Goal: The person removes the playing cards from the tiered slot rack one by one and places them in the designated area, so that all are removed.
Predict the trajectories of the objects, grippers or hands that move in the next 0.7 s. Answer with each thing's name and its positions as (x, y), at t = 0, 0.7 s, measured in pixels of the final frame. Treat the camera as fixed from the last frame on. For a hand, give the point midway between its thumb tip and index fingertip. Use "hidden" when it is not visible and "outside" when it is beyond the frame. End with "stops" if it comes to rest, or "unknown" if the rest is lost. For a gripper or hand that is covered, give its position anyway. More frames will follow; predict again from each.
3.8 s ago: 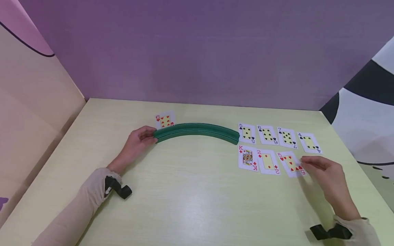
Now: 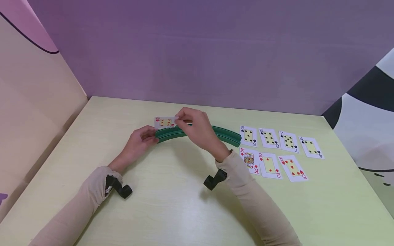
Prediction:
six of hearts playing card: (166, 123) (172, 128)

